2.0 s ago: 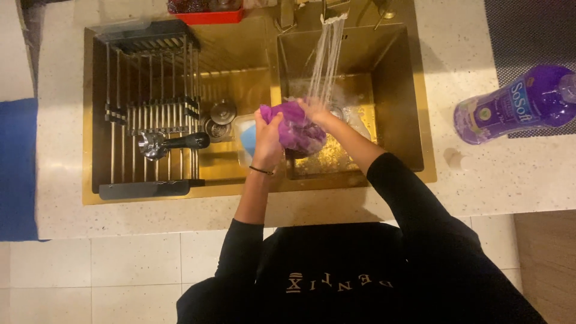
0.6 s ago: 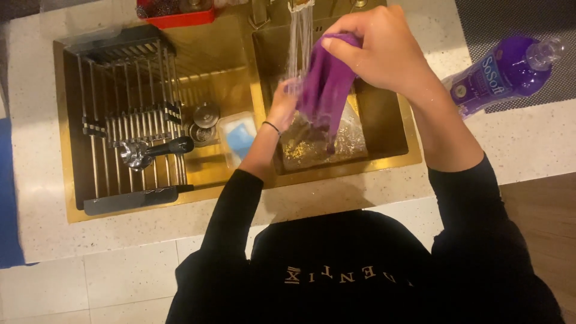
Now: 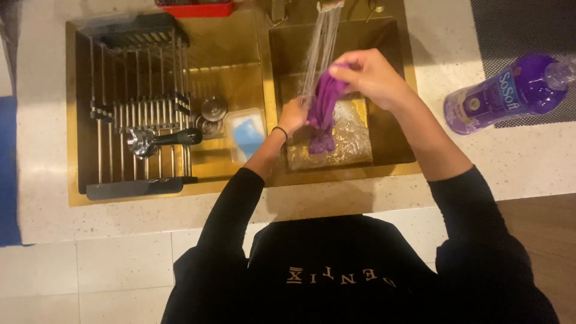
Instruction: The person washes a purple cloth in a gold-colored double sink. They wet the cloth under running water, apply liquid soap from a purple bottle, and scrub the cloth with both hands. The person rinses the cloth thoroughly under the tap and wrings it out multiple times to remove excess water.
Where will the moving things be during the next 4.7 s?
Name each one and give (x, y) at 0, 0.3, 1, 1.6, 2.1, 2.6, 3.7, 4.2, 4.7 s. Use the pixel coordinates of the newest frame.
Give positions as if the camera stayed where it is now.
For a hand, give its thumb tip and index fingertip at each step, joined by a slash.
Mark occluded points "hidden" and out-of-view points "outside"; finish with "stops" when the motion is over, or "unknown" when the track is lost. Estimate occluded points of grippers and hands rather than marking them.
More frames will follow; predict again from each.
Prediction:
purple cloth: (325, 108) (299, 115) (308, 103) (323, 104) (325, 105) (302, 132) (317, 126) (303, 136) (329, 116)
left hand: (308, 104)/(308, 97) (288, 80)/(289, 81) (278, 80)/(286, 79) (309, 73)/(308, 87) (322, 94)/(323, 91) (294, 122)/(286, 107) (319, 105)/(315, 106) (309, 77)/(308, 61) (312, 110)/(317, 109)
right hand: (331, 74)/(328, 78) (304, 91)/(305, 86) (334, 87)/(328, 86) (349, 69)/(337, 76) (341, 59)/(338, 63) (292, 113)/(295, 110) (335, 103)/(330, 94) (307, 92)/(299, 87) (332, 106)/(325, 109)

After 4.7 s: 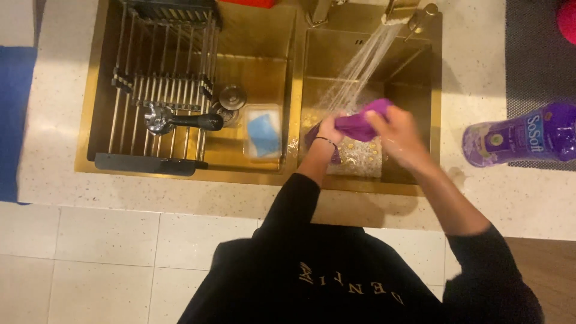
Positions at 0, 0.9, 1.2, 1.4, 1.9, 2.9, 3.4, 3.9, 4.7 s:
purple cloth: (355, 125) (386, 113) (345, 123) (331, 109) (332, 121) (352, 121) (319, 107) (343, 115) (353, 137)
left hand: (335, 116)/(339, 116) (360, 98)/(358, 101) (354, 110)/(351, 108) (351, 131)/(339, 110) (329, 102)/(348, 116) (337, 110)/(346, 111) (307, 113)/(324, 129) (348, 95)/(348, 99) (332, 104)/(330, 110)
right hand: (369, 117)/(360, 117) (401, 118)/(393, 111) (366, 96)/(362, 88) (329, 101)/(332, 90) (332, 130)/(337, 123) (359, 125)/(358, 98) (327, 103)/(331, 90) (344, 129)/(340, 109) (376, 164)/(361, 140)

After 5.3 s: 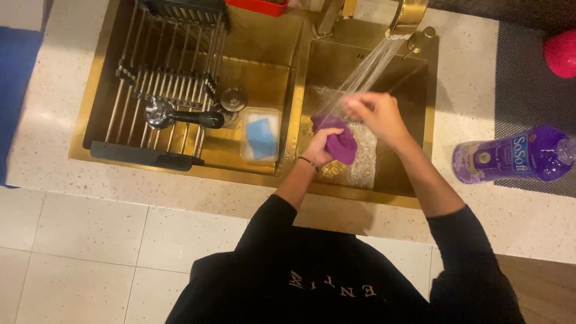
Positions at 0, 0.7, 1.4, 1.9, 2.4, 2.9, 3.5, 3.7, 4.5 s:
purple cloth: (338, 141) (331, 126) (344, 126) (356, 140) (352, 143) (354, 144) (338, 144) (330, 153) (330, 133)
left hand: (346, 129)/(345, 132) (328, 118)/(329, 117) (342, 113)/(346, 118) (328, 115)/(335, 125) (330, 116)/(334, 126) (327, 121)/(328, 123) (346, 121)/(348, 128) (340, 141)/(334, 144) (325, 123)/(329, 128)
right hand: (341, 112)/(339, 107) (337, 116)/(342, 113) (359, 139)/(358, 120) (371, 155)/(366, 135) (369, 159)/(363, 142) (369, 160)/(363, 143) (341, 137)/(337, 125) (340, 81)/(338, 96) (340, 119)/(330, 114)

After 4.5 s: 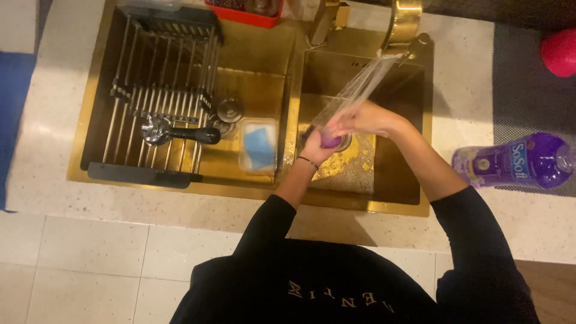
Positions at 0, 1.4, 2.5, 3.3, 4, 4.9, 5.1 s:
purple cloth: (328, 138) (336, 144) (336, 138) (330, 133) (357, 144) (359, 139) (361, 134)
left hand: (323, 129)/(327, 133) (335, 125)/(341, 131) (335, 125)/(337, 132) (327, 120)/(330, 120) (329, 125)/(340, 151) (370, 104)/(360, 121) (353, 107)/(367, 127)
right hand: (337, 126)/(328, 121) (337, 153)/(339, 145) (340, 73)/(332, 65) (337, 28)/(349, 4) (360, 127)/(350, 129) (350, 149)/(347, 150) (364, 122)/(350, 118)

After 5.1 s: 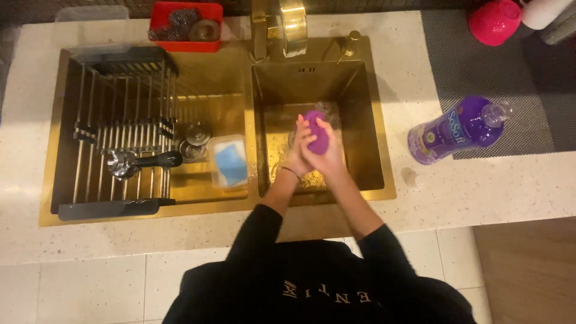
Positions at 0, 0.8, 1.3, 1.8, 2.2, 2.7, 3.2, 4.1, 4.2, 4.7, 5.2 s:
purple cloth: (316, 132) (309, 106) (308, 107) (316, 163) (317, 157) (323, 159) (310, 134) (311, 164) (318, 165) (334, 159) (323, 143)
left hand: (299, 109)/(318, 125) (325, 114)/(325, 121) (321, 114)/(317, 118) (314, 129)/(318, 146) (296, 127)/(315, 124) (324, 97)/(325, 118) (317, 117)/(315, 124) (293, 112)/(309, 95) (305, 107)/(320, 98) (333, 90)/(328, 111) (321, 111)/(324, 124)
right hand: (317, 122)/(305, 121) (309, 150)/(315, 146) (320, 145)/(325, 142) (317, 127)/(305, 143) (326, 134)/(311, 130) (312, 150)/(312, 154) (307, 154)/(316, 150) (319, 136)/(304, 130) (324, 139)/(311, 131) (317, 142)/(318, 150) (315, 148)/(323, 154)

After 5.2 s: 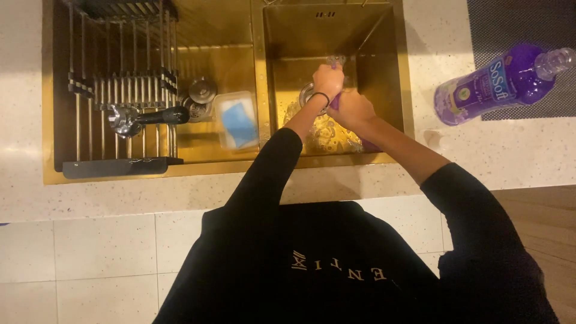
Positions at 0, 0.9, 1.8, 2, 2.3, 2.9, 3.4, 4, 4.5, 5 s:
purple cloth: (338, 101) (342, 100) (347, 64) (342, 64) (340, 63) (337, 65) (272, 76) (241, 100) (235, 101) (338, 140)
left hand: (337, 64)/(340, 80) (320, 38)/(319, 37) (353, 74)/(345, 63) (345, 79)/(331, 59) (339, 78)/(329, 62) (337, 80)/(329, 69) (295, 88)/(278, 74) (257, 102)/(240, 98) (248, 103)/(243, 100) (351, 131)/(349, 134)
right hand: (330, 106)/(338, 113) (347, 130)/(334, 116) (329, 117)/(341, 110) (335, 118)/(343, 113) (336, 113)/(340, 113) (334, 113)/(338, 114) (324, 50)/(323, 45) (290, 16)/(300, 16) (287, 92)/(284, 90) (304, 74)/(296, 69)

